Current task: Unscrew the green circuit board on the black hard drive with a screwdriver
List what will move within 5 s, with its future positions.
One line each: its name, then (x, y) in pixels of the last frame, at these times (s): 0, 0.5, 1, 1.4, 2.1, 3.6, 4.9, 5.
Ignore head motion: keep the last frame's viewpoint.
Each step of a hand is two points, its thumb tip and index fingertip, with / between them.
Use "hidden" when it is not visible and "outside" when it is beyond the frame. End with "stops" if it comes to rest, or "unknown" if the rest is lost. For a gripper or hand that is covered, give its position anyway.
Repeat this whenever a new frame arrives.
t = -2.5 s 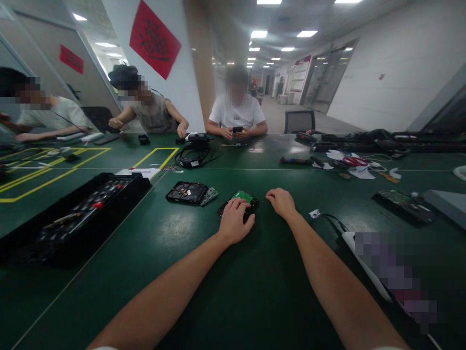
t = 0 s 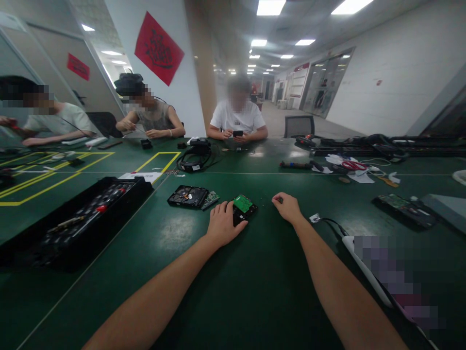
black hard drive with green circuit board: (241, 209) (239, 214) (238, 214) (238, 215) (244, 222) (245, 222) (245, 229) (245, 231)
yellow and black screwdriver: hidden hidden hidden hidden hidden (285, 212) (280, 204) (279, 206)
left hand: (245, 220)/(235, 202) (241, 227)/(229, 200) (233, 223)/(229, 206) (235, 227)/(233, 208) (238, 238)/(242, 214) (241, 235)/(241, 212) (228, 220)/(236, 208) (229, 220)/(238, 209)
right hand: (274, 199)/(274, 200) (262, 203)/(262, 205) (266, 203)/(265, 204) (265, 207)/(265, 209) (269, 205)/(269, 204) (283, 198)/(279, 193) (275, 207)/(284, 190) (274, 208)/(282, 190)

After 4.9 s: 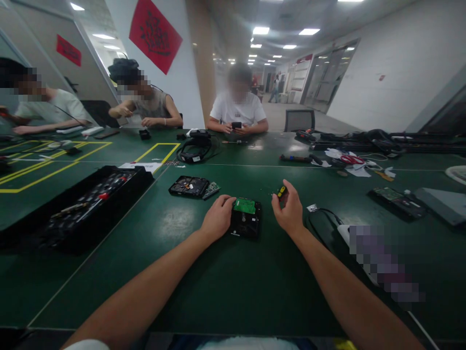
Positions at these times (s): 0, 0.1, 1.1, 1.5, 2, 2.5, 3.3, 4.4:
black hard drive with green circuit board: (245, 217) (246, 219) (248, 218) (249, 217) (254, 218) (259, 218) hidden (260, 217)
left hand: (229, 209)/(237, 198) (230, 209)/(240, 198) (240, 242)/(247, 206) (243, 242)/(248, 207) unknown

